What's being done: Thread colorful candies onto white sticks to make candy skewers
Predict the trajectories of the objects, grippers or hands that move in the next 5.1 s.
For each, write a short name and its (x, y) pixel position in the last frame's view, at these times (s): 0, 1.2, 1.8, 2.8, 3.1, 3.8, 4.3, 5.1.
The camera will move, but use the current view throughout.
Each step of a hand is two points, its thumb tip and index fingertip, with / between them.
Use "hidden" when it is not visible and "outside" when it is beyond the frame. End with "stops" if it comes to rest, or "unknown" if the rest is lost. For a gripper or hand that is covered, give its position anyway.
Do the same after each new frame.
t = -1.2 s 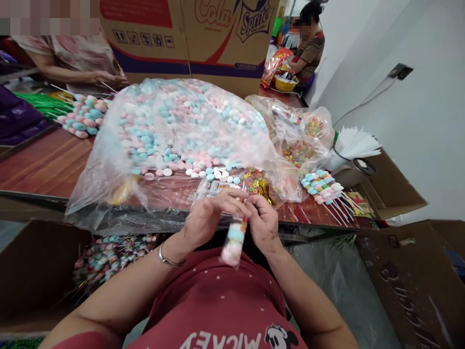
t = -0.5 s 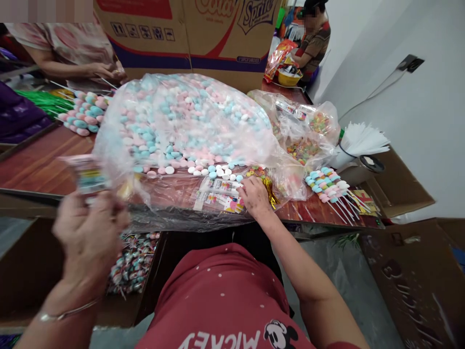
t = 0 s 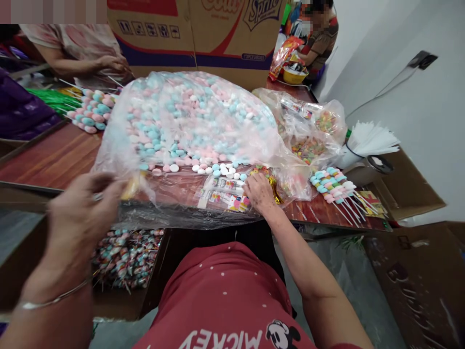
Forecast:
clear printed candy wrapper: (225, 201) (239, 194) (241, 200) (235, 208) (233, 201) (231, 206) stops
pastel candy skewer with white end candies: hidden hidden hidden hidden (348, 185) (278, 200) (276, 209) (271, 208)
left hand: (139, 182)/(134, 178) (249, 201)/(240, 202) (247, 200)/(238, 209) (247, 205)/(245, 210) (243, 204)/(243, 207) (238, 210)/(235, 210) (237, 212)/(232, 215) (234, 213)/(228, 216)
right hand: (245, 184)/(245, 185) (255, 196)/(253, 193) (262, 194)/(259, 203) (352, 189)/(350, 189) (366, 191)/(364, 201) (315, 209)/(309, 206) (311, 215)/(303, 213) (301, 210)/(300, 217)

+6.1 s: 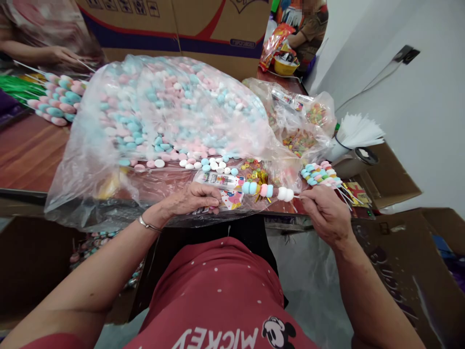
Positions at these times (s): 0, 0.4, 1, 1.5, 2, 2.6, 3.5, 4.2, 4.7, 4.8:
clear printed candy wrapper: (219, 202) (220, 204) (220, 209) (219, 205) (221, 207) (223, 204) (234, 182) (242, 159) (236, 157) (240, 161)
pastel candy skewer with white end candies: (268, 191) (262, 199) (260, 209) (265, 200) (263, 207) (255, 204) (251, 186) (248, 173) (236, 167) (239, 169)
left hand: (221, 204)/(219, 209) (221, 208)/(219, 211) (222, 209)/(217, 214) (219, 207)/(217, 211) (224, 207)/(218, 212) (228, 204)/(221, 207) (238, 191)/(239, 192) (244, 171)/(236, 157) (244, 144)/(242, 147) (248, 146)/(243, 151)
right hand: (302, 198)/(296, 202) (296, 203)/(292, 207) (294, 211)/(290, 212) (299, 206)/(296, 205) (295, 211)/(293, 212) (287, 201)/(287, 210) (279, 188)/(278, 194) (271, 192)/(265, 198) (251, 195)/(248, 204) (251, 194)/(248, 202)

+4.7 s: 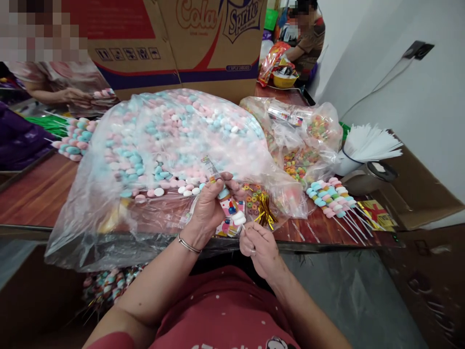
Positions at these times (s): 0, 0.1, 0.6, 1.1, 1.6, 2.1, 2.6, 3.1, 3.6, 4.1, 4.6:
clear printed candy wrapper: (222, 193) (227, 196) (222, 193) (221, 197) (226, 198) (222, 200) (226, 200) (218, 200) (220, 202) (221, 194) (221, 198)
left hand: (227, 182)/(230, 179) (233, 181)/(232, 183) (217, 180)/(222, 178) (222, 171)/(216, 182) (235, 181)/(226, 193) (225, 174)/(220, 185) (235, 184)/(230, 194) (216, 171)/(212, 182) (222, 176)/(217, 190) (217, 173)/(220, 180) (218, 175)/(216, 184)
right hand: (245, 229)/(244, 237) (245, 227)/(243, 234) (248, 222)/(244, 231) (245, 224)/(240, 228) (240, 216)/(234, 218) (241, 218)/(237, 224) (237, 215)/(234, 223) (236, 215)/(234, 227) (235, 218)/(234, 226) (236, 212)/(235, 223) (241, 215)/(238, 220)

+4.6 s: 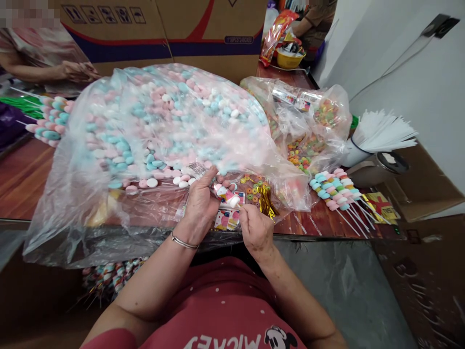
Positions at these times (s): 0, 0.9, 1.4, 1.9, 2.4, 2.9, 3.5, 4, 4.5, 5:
clear printed candy wrapper: (220, 190) (217, 197) (212, 185) (212, 182) (216, 183) (223, 201) (231, 219) (239, 218) (210, 210) (213, 215)
pastel candy skewer with white end candies: (221, 191) (217, 197) (212, 186) (213, 183) (217, 184) (224, 202) (232, 222) (240, 216) (212, 208) (214, 213)
left hand: (217, 165)/(215, 175) (225, 182)/(224, 190) (229, 186)/(231, 196) (238, 198)/(243, 208) (243, 221)/(241, 218) (213, 184)/(220, 179) (236, 219)/(237, 220) unknown
right hand: (242, 209)/(239, 213) (233, 213)/(231, 217) (234, 218)/(228, 220) (238, 218)/(232, 221) (240, 200)/(235, 206) (234, 218)/(234, 223) (243, 217)/(246, 223) (259, 209)/(267, 222) (264, 210)/(262, 214) (269, 192)/(268, 191)

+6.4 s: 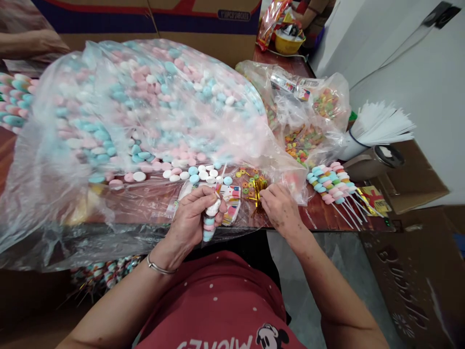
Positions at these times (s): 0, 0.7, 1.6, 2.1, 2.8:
clear printed candy wrapper: (210, 220) (227, 223) (233, 223) (227, 220) (229, 227)
pastel candy skewer with white end candies: (210, 218) (227, 221) (234, 221) (228, 219) (229, 227)
gold twist tie: hidden (261, 187) (251, 195) (242, 200) (239, 206)
left hand: (222, 197)/(212, 201) (241, 203)/(236, 207) (247, 204)/(240, 207) (242, 201)/(235, 204) (243, 221)/(243, 222)
right hand: (263, 196)/(260, 200) (267, 184)/(258, 183) (252, 193)/(248, 183) (246, 202)/(242, 206) (240, 222)/(237, 221)

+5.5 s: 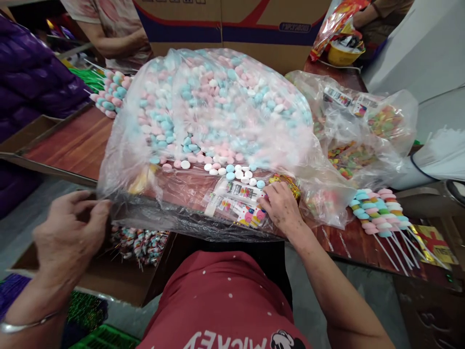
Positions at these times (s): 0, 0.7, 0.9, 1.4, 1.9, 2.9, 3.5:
clear printed candy wrapper: (242, 192) (251, 196) (262, 196) (260, 203) (255, 210) (249, 203) (244, 206)
pastel candy skewer with pink end candies: hidden hidden hidden hidden hidden (330, 223) (303, 214)
right hand: (263, 194)/(263, 196) (266, 195)/(261, 192) (275, 199)/(286, 178) (285, 203)/(280, 214) (322, 214)/(312, 214) (374, 241)/(374, 232) (348, 229)/(340, 223)

